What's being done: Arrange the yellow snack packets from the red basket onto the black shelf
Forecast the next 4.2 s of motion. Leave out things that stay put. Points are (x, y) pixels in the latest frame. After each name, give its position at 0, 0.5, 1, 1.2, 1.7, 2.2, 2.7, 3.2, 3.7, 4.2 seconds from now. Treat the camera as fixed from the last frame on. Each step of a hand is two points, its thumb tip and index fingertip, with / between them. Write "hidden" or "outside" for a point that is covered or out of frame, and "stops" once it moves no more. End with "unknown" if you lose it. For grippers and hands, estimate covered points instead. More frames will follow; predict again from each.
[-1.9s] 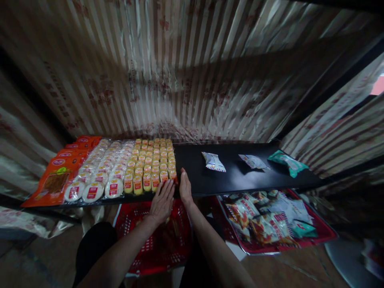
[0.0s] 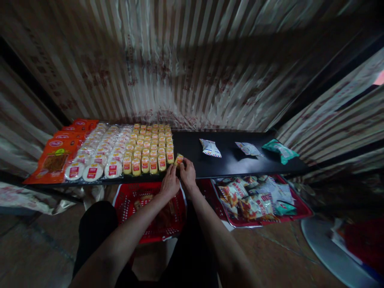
yellow snack packet with red label: (179, 161) (183, 163) (180, 162) (177, 161) (172, 160) stops

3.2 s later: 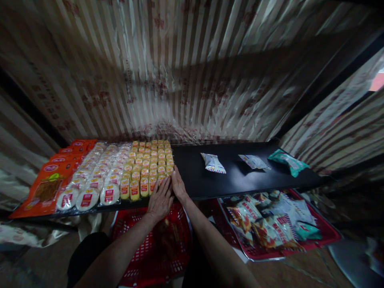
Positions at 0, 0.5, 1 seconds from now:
right hand: (174, 171)/(174, 166) (173, 165)/(171, 159) (174, 158)/(170, 156)

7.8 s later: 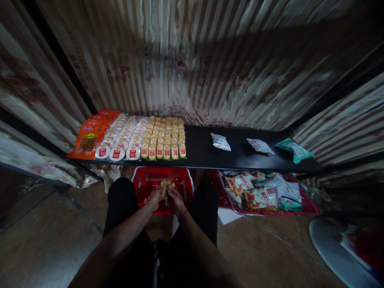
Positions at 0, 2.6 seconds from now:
yellow snack packet with red label: (164, 190) (179, 179)
left hand: (164, 190)/(166, 189) (175, 183)/(175, 181)
right hand: (168, 192)/(168, 189) (178, 183)/(178, 179)

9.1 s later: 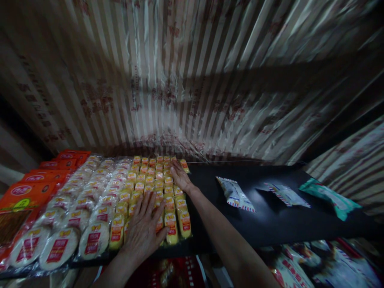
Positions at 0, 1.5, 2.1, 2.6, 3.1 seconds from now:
left hand: (164, 225)/(166, 201) (169, 240)/(173, 215) (160, 242)/(158, 216) (153, 242)/(153, 218) outside
right hand: (171, 167)/(168, 163) (187, 201)/(184, 188) (180, 204)/(183, 189) (182, 206)/(185, 190) outside/(180, 263)

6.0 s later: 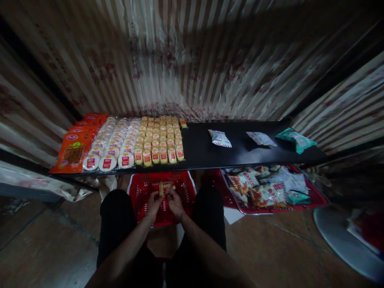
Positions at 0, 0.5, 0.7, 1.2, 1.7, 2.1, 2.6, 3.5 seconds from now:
yellow snack packet with red label: (162, 190) (163, 195) (165, 196) (164, 203) (168, 199) (169, 194) (169, 193) (170, 189)
left hand: (163, 196)/(160, 193) (160, 201)/(160, 197) (161, 201)/(161, 198) (161, 199)/(161, 201) (158, 190)/(159, 194) (161, 192)/(162, 192) (167, 195)/(166, 192) (172, 196)/(170, 192)
right hand: (167, 195)/(165, 191) (166, 198)/(167, 193) (168, 198)/(169, 193) (172, 196)/(172, 190) (175, 195)/(174, 195) (177, 195)/(176, 196) unknown

